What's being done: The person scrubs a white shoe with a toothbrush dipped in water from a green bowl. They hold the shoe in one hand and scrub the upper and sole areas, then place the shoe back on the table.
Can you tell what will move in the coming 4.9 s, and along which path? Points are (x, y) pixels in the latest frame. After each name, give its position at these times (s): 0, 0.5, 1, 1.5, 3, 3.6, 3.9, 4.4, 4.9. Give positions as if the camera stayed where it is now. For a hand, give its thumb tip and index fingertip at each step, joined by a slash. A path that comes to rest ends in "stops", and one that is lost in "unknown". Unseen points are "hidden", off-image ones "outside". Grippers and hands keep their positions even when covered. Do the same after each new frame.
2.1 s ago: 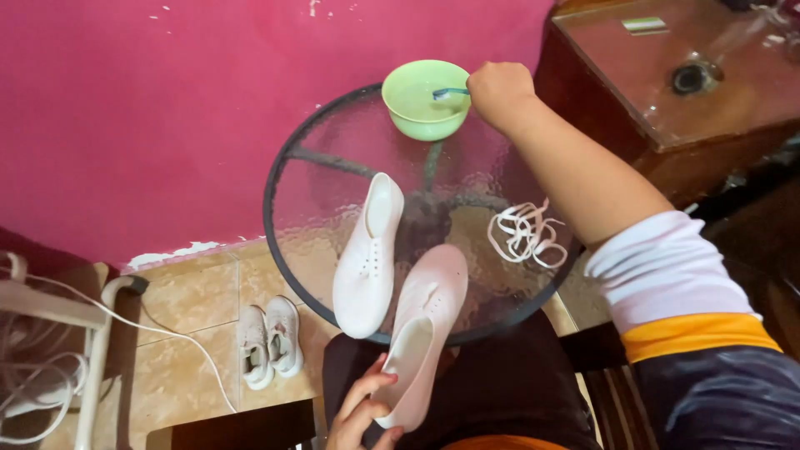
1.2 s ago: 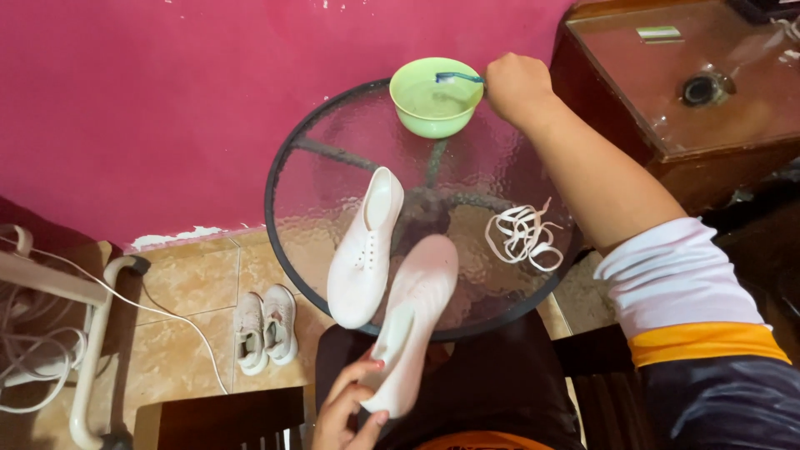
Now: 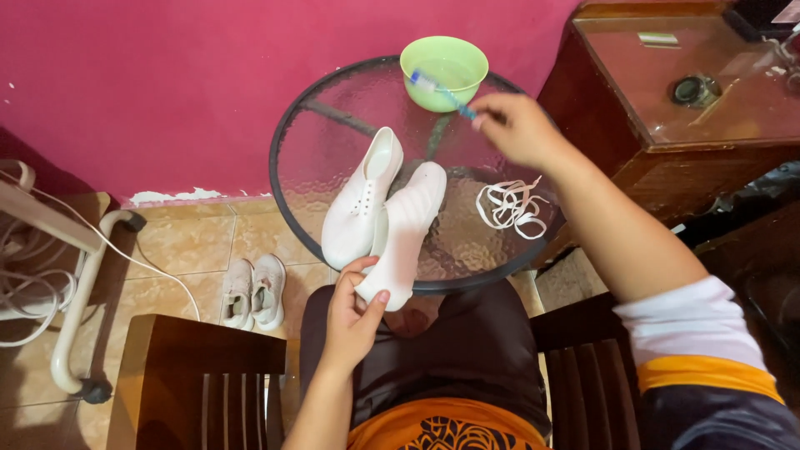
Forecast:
white cleated shoe: (402, 235) (406, 243) (405, 246) (402, 249) (417, 252) (411, 250) stops
blue toothbrush: (455, 103) (435, 230) (416, 281) (416, 277) (446, 258) (451, 233) (456, 223) (444, 244) (447, 243)
right hand: (478, 124)/(466, 111) (465, 239)/(446, 229) (459, 291)/(437, 281) (453, 285)/(434, 277) (470, 273)/(454, 257) (465, 252)/(458, 239) (477, 241)/(466, 228) (461, 262)/(451, 248) (466, 261)/(459, 248)

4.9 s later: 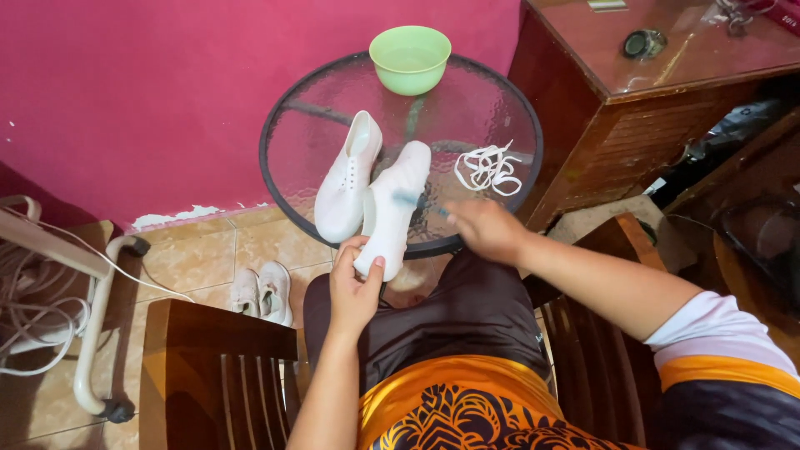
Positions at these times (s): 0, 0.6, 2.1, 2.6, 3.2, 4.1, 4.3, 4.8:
white cleated shoe: (394, 210) (400, 222) (409, 225) (404, 224) (404, 224) (385, 215) stops
blue toothbrush: (430, 206) (451, 197) (459, 188) (436, 209) (449, 193) (439, 192) (414, 238) (407, 249)
left hand: (380, 259)/(369, 271) (377, 273)/(365, 286) (380, 275)/(365, 283) (383, 275)/(368, 284) (380, 274)/(366, 282) (357, 265)/(352, 278) (353, 261)/(352, 271) (350, 262)/(350, 272)
right hand: (449, 219)/(442, 210) (469, 205)/(463, 198) (479, 207)/(475, 202) (455, 221)/(442, 212) (469, 205)/(463, 197) (452, 209)/(445, 200) (436, 249)/(429, 243) (433, 262)/(425, 252)

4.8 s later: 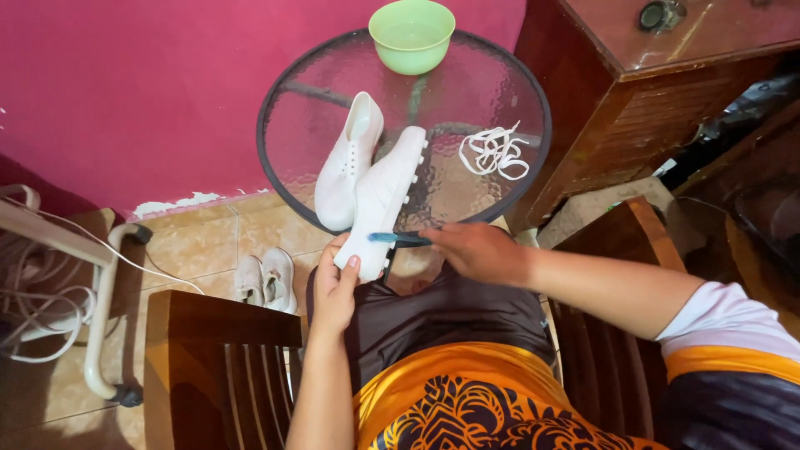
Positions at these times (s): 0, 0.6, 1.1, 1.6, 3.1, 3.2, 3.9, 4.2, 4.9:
white cleated shoe: (384, 202) (385, 202) (382, 202) (386, 201) (406, 224) stops
blue toothbrush: (410, 238) (418, 239) (428, 212) (453, 162) (443, 203) (468, 164) (430, 219) (452, 181) (438, 202)
left hand: (351, 252)/(352, 262) (356, 253)/(355, 263) (354, 250)/(353, 257) (381, 259)/(358, 260) (388, 285)/(370, 281) (391, 284)/(367, 286) (396, 283)/(371, 285) (400, 285)/(373, 285) (393, 278)/(372, 283)
right hand: (436, 251)/(429, 240) (448, 243)/(428, 228) (452, 224)/(434, 208) (475, 177)/(467, 165) (471, 207)/(450, 196) (483, 182)/(478, 172) (459, 220)/(446, 205) (474, 197)/(465, 184) (461, 210)/(451, 196)

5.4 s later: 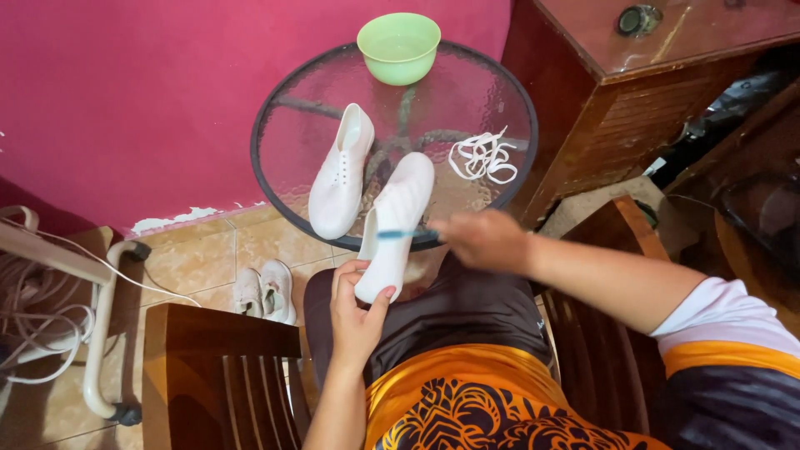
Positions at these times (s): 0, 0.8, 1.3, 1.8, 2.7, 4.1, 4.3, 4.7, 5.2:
white cleated shoe: (394, 226) (397, 227) (392, 225) (374, 224) (370, 223) (373, 227) (375, 223) (391, 228) (388, 225)
blue toothbrush: (418, 233) (440, 189) (448, 172) (422, 209) (405, 255) (404, 272) (426, 199) (434, 194) (401, 269)
left hand: (391, 286)/(368, 289) (393, 287)/(369, 292) (383, 285)/(363, 291) (363, 280)/(352, 286) (347, 267)/(354, 283) (350, 272)/(358, 282) (356, 276)/(355, 288) (368, 280)/(366, 293) (366, 279)/(364, 290)
right hand: (443, 242)/(437, 230) (462, 200)/(456, 190) (465, 187)/(457, 175) (446, 217)/(434, 205) (427, 266)/(417, 255) (432, 268)/(416, 258) (445, 217)/(440, 209) (457, 203)/(452, 197) (432, 269)/(424, 259)

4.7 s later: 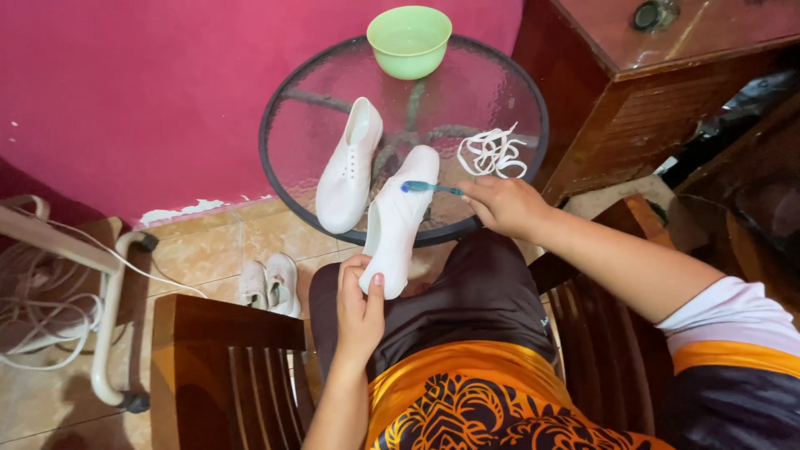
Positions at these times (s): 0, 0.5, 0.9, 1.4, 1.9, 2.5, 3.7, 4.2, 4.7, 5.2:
white cleated shoe: (399, 221) (397, 218) (401, 221) (397, 219) (399, 215) (402, 217) (401, 215) (401, 214) (391, 212) (417, 218)
blue toothbrush: (442, 189) (408, 263) (418, 242) (424, 216) (413, 270) (428, 220) (433, 205) (419, 238) (429, 218) (472, 156)
left hand: (375, 273)/(373, 285) (373, 272)/(371, 283) (369, 272)/(370, 283) (376, 278)/(373, 283) (387, 281)/(378, 276) (381, 278)/(376, 273) (378, 277)/(375, 266) (379, 275)/(376, 273) (391, 280)/(379, 284) (407, 288)/(400, 288)
right hand: (466, 198)/(460, 192) (439, 263)/(431, 254) (448, 237)/(436, 236) (451, 226)/(437, 214) (444, 262)/(421, 256) (451, 227)/(435, 216) (454, 217)/(449, 207) (448, 244)/(438, 235) (453, 222)/(440, 213) (497, 167)/(482, 156)

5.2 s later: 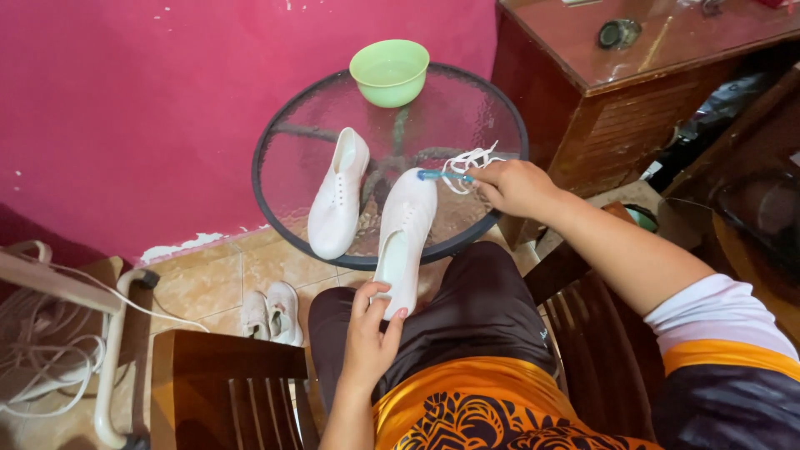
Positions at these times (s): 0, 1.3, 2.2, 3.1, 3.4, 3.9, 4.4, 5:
blue toothbrush: (455, 176) (433, 211) (419, 199) (437, 217) (436, 216) (441, 218) (462, 193) (450, 215)
left hand: (399, 310)/(393, 310) (415, 313)/(404, 313) (415, 310)/(404, 313) (416, 312)/(405, 316) (416, 310)/(405, 314) (416, 311)/(406, 313) (404, 301)/(404, 281) (404, 296)/(405, 294)
right hand: (480, 185)/(465, 176) (461, 215)/(435, 207) (424, 200)/(454, 198) (465, 216)/(444, 211) (471, 212)/(442, 208) (470, 220)/(450, 213) (484, 207)/(475, 200) (475, 223)/(463, 217)

